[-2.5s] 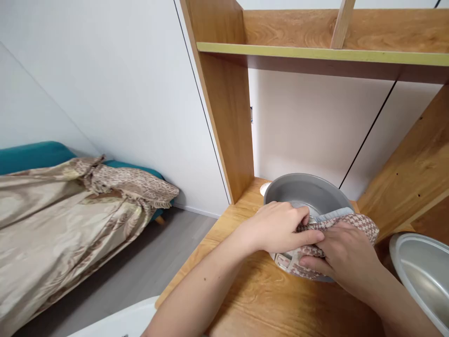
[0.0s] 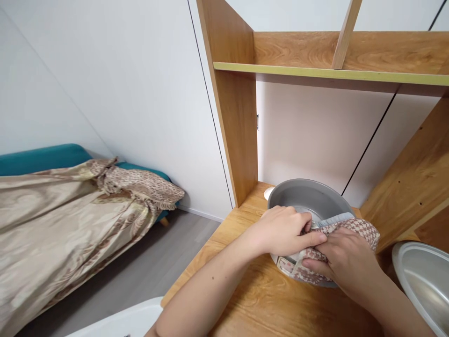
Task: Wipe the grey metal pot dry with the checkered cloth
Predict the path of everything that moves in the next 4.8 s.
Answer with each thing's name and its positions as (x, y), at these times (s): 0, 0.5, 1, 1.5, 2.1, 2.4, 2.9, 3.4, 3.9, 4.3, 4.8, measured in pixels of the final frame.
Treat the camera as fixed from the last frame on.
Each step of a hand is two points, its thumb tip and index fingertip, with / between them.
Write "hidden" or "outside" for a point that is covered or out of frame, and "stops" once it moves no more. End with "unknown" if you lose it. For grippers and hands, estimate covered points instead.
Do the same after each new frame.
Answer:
left hand: (327, 237)/(303, 236) (326, 236)/(303, 236) (328, 237)/(304, 235) (326, 237)/(303, 235) (326, 238)/(303, 235) (328, 238)/(305, 235) (329, 235)/(308, 241) (326, 236)/(302, 244) stops
right hand: (303, 253)/(318, 254) (301, 250)/(315, 254) (302, 251)/(316, 254) (302, 258)/(318, 255) (301, 253)/(318, 254) (301, 253)/(318, 254) (303, 240)/(316, 257) (300, 250)/(315, 256) (302, 241)/(311, 252) (302, 251)/(317, 255) (302, 244)/(312, 255)

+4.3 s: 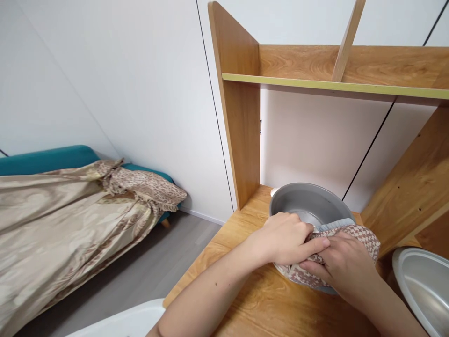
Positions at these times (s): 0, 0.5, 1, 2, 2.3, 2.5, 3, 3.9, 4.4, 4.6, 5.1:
right hand: (303, 253)/(317, 258) (303, 245)/(312, 257) (303, 256)/(317, 257) (299, 252)/(312, 256) (301, 255)/(315, 255) (300, 253)/(314, 256) (298, 252)/(313, 255) (300, 248)/(313, 253) (304, 243)/(312, 256) (303, 243)/(311, 257) (304, 259)/(314, 255)

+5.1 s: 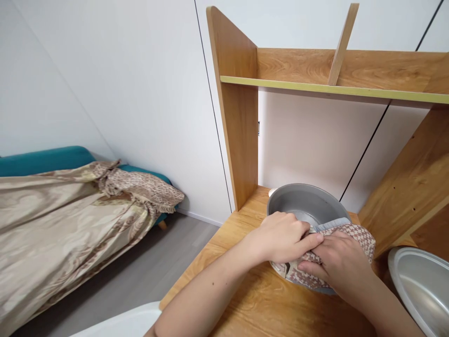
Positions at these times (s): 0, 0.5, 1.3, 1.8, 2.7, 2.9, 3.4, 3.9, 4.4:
right hand: (300, 259)/(311, 255) (299, 245)/(308, 257) (295, 249)/(308, 252) (295, 252)/(308, 255) (296, 248)/(307, 256) (297, 254)/(310, 258) (297, 254)/(309, 255) (298, 246)/(308, 256) (302, 259)/(312, 256)

